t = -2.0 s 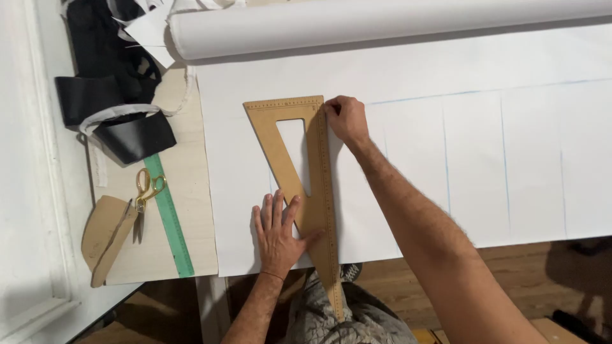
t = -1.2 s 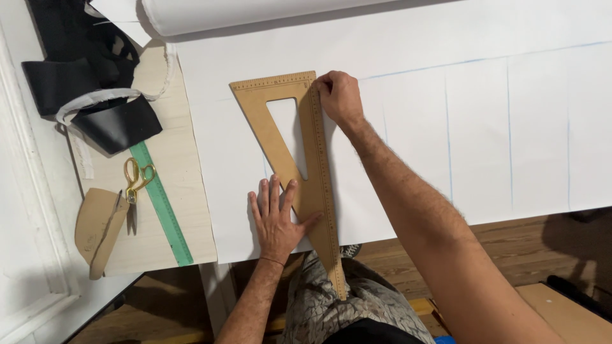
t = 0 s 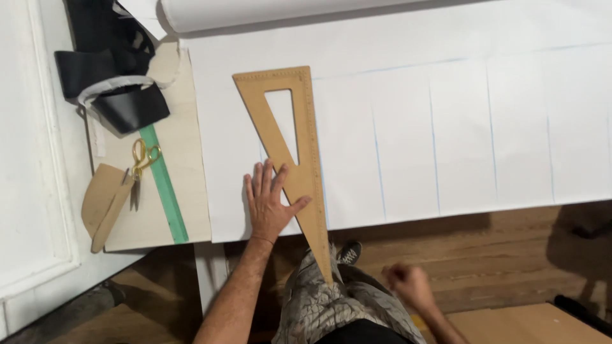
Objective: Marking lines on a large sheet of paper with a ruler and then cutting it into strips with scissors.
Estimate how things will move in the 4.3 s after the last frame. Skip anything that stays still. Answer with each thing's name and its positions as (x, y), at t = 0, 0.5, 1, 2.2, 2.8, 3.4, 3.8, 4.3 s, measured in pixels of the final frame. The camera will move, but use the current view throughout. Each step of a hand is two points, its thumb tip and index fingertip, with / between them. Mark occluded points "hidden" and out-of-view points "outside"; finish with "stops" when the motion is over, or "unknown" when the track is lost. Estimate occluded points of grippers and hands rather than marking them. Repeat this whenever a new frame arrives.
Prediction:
wooden triangular set square ruler: (295, 155) (285, 182) (200, 226) (578, 304) (588, 302) (399, 189) (503, 234) (493, 211)
small blue chalk piece: hidden (426, 302) (449, 301) hidden hidden (424, 260) (493, 318) (507, 289)
left hand: (310, 199)/(285, 164) (277, 244)/(257, 246) (230, 337)/(240, 334) (276, 257)/(265, 234) (256, 154)/(245, 135) (301, 66)/(300, 37) (282, 84)/(274, 58) (240, 195)/(217, 176)
right hand: (384, 271)/(386, 278) (426, 306)/(422, 303) (453, 306)/(450, 299) (523, 296)/(528, 292) outside (423, 262)/(428, 263) (492, 322)/(497, 323) (508, 294)/(513, 295)

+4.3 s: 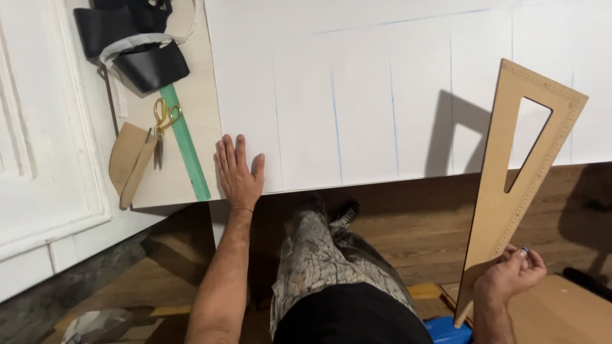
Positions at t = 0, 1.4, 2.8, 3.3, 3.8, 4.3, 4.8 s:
wooden triangular set square ruler: (514, 174) (304, 147) (351, 150) (366, 81) (365, 84) (367, 81) (364, 78)
small blue chalk piece: (524, 249) (346, 196) hidden hidden hidden hidden hidden
left hand: (261, 155)/(239, 136) (305, 179)/(288, 151) (328, 186)/(314, 157) (315, 131)/(304, 105) (310, 118)/(301, 97) (312, 119)/(304, 95) (312, 118)/(305, 93)
right hand: (525, 254)/(530, 255) (347, 199)/(350, 197) (458, 196)/(464, 185) (474, 21)/(470, 21) (470, 41)/(473, 39) (471, 36)/(474, 34) (473, 35)/(470, 36)

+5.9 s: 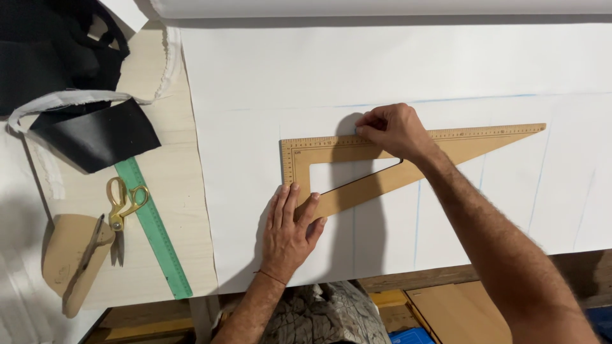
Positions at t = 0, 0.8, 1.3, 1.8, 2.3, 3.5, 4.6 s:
wooden triangular set square ruler: (385, 164) (388, 169) (333, 227) (323, 221) (324, 224) (325, 221) (320, 226)
small blue chalk piece: (358, 129) (359, 198) (360, 237) (376, 232) (375, 237) hidden hidden
left hand: (326, 219)/(320, 194) (327, 221)/(322, 198) (335, 200)/(307, 156) (338, 205)/(321, 151) (340, 209)/(316, 154) (340, 204)/(310, 150) (336, 323)/(351, 319)
right hand: (361, 135)/(359, 128) (393, 120)/(392, 109) (366, 244)/(361, 237) (377, 235)/(377, 229) (378, 240)/(377, 235) (352, 134)/(351, 129) outside/(425, 340)

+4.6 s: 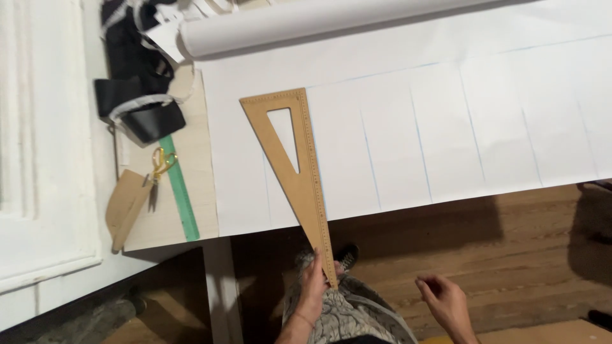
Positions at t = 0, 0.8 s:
wooden triangular set square ruler: (295, 164) (118, 207)
left hand: (317, 249)/(336, 256) (168, 322)/(202, 341)
right hand: (419, 282)/(417, 284) (346, 255)/(343, 251)

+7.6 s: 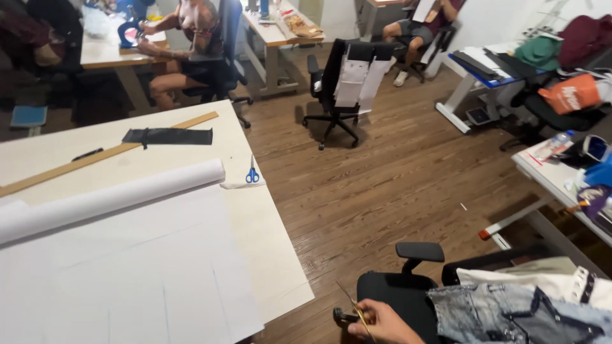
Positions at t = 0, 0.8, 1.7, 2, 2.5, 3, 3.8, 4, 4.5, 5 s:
gold-handled scissors: (359, 311) (269, 210) (243, 200) (244, 201) (240, 203) (237, 206) (225, 205) (221, 206) (213, 210) (200, 215)
left hand: (275, 332)/(268, 341) (271, 259)/(274, 264) (240, 213)/(247, 213) (231, 215)/(238, 216) (230, 214)/(237, 215) (229, 213)/(236, 212) (230, 220)/(240, 216) (228, 218)/(238, 215) (232, 217)/(239, 215) (229, 213)/(236, 212)
right hand: (349, 325)/(354, 317) (269, 214)/(279, 219) (249, 204)/(258, 202) (250, 207)/(258, 205) (248, 208)/(254, 207) (244, 210)/(250, 208) (229, 213)/(240, 208) (225, 214)/(237, 208) (219, 219)/(230, 211) (206, 222)/(217, 216)

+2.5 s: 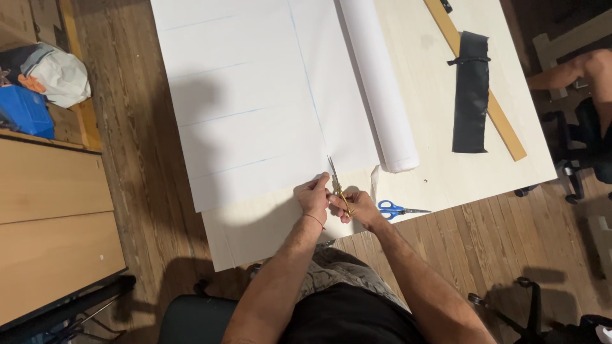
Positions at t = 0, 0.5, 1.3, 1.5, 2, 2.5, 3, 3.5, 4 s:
gold-handled scissors: (338, 188) (337, 183) (332, 169) (331, 164) (327, 154) (325, 137) (320, 120) (311, 97) (306, 80)
right hand: (325, 199)/(333, 205) (327, 192)/(335, 199) (318, 175)/(329, 188) (315, 170)/(328, 184) (312, 161)/(326, 175) (312, 145)/(325, 157) (306, 127)/(319, 140) (296, 103)/(310, 120) (292, 86)/(305, 101)

